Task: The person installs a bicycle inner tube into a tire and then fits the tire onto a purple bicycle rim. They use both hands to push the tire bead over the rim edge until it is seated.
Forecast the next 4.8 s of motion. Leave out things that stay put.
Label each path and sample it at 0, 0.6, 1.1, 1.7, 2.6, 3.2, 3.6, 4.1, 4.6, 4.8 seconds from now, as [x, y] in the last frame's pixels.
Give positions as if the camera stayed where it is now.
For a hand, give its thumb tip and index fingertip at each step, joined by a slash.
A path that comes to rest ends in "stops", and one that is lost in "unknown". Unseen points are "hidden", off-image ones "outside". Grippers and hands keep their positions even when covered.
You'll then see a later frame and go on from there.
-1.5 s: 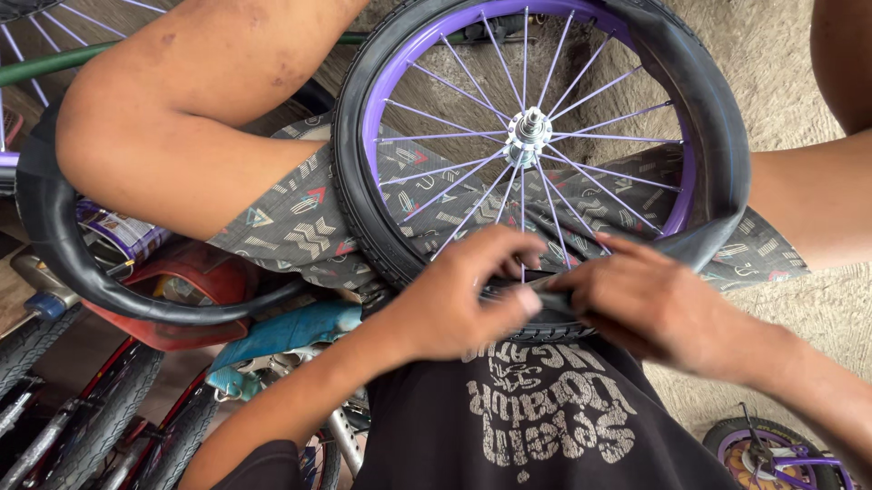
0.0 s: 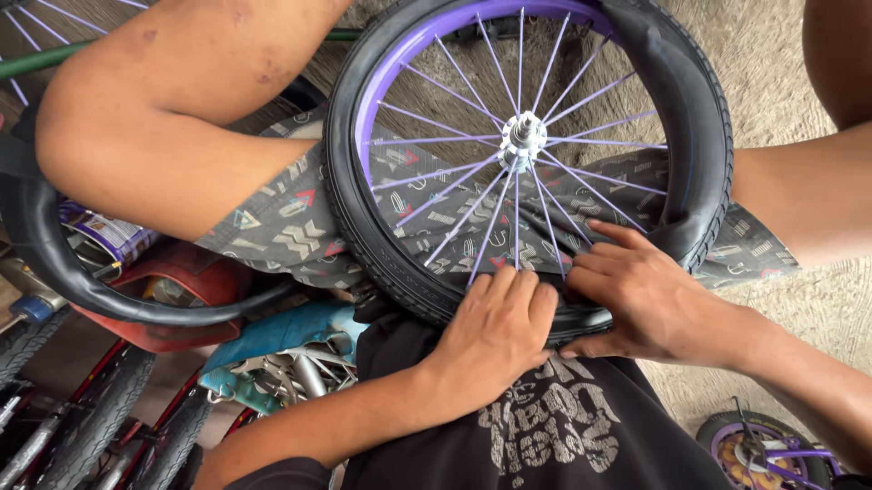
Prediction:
purple-rimmed bicycle wheel with black tire: [523, 142] [522, 143] [521, 134] [520, 135] [493, 130] [491, 137] [490, 139] [489, 156] [489, 146] [488, 147]
black rubber inner tube: [695, 184] [694, 188] [695, 178] [693, 169] [528, 282] [621, 212] [624, 213] [626, 225] [616, 225] [614, 226]
left hand: [547, 356]/[540, 305] [541, 359]/[536, 316] [534, 350]/[531, 305] [520, 350]/[502, 294] [308, 212]/[353, 173] [505, 350]/[487, 283] [485, 333]/[482, 302] [490, 371]/[485, 315] [506, 327]/[484, 287] [506, 312]/[492, 277]
right hand: [571, 362]/[568, 291] [567, 360]/[561, 304] [562, 344]/[563, 280] [586, 343]/[599, 275] [546, 357]/[543, 247] [543, 300]/[545, 267] [527, 338]/[546, 291] [523, 343]/[533, 307] [502, 372]/[521, 287] [505, 361]/[515, 289]

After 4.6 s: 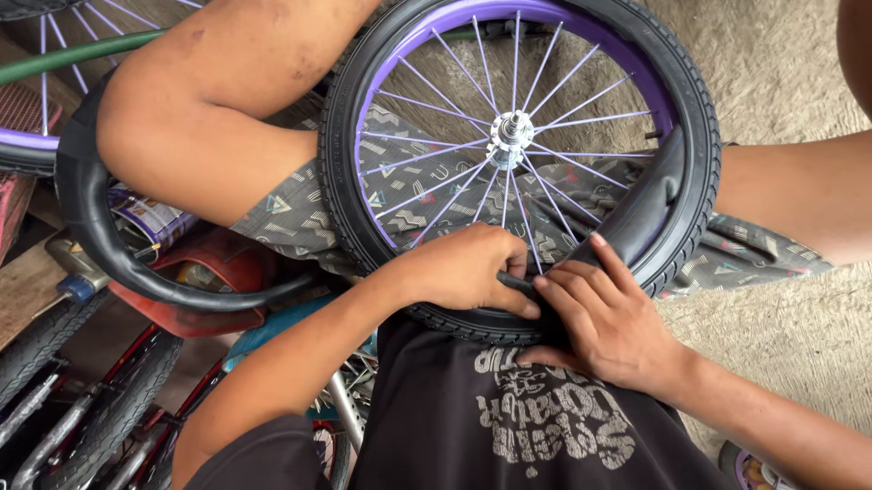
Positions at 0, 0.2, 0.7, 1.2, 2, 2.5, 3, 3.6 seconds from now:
purple-rimmed bicycle wheel with black tire: [511, 140] [510, 140] [512, 140] [515, 139] [514, 139] [517, 128] [519, 129] [547, 129]
black rubber inner tube: [638, 218] [636, 219] [635, 223] [641, 218] [642, 219] [645, 207] [649, 205] [678, 232]
left hand: [525, 318]/[504, 279] [525, 303]/[511, 269] [476, 311]/[480, 293] [484, 337]/[488, 301] [476, 319]/[483, 287] [476, 316]/[479, 284] [454, 313]/[462, 273] [436, 267]/[448, 246]
right hand: [520, 362]/[540, 278] [523, 352]/[534, 280] [517, 350]/[531, 297] [502, 354]/[520, 284] [505, 348]/[530, 307] [500, 334]/[523, 285] [504, 340]/[530, 271] [516, 341]/[557, 295]

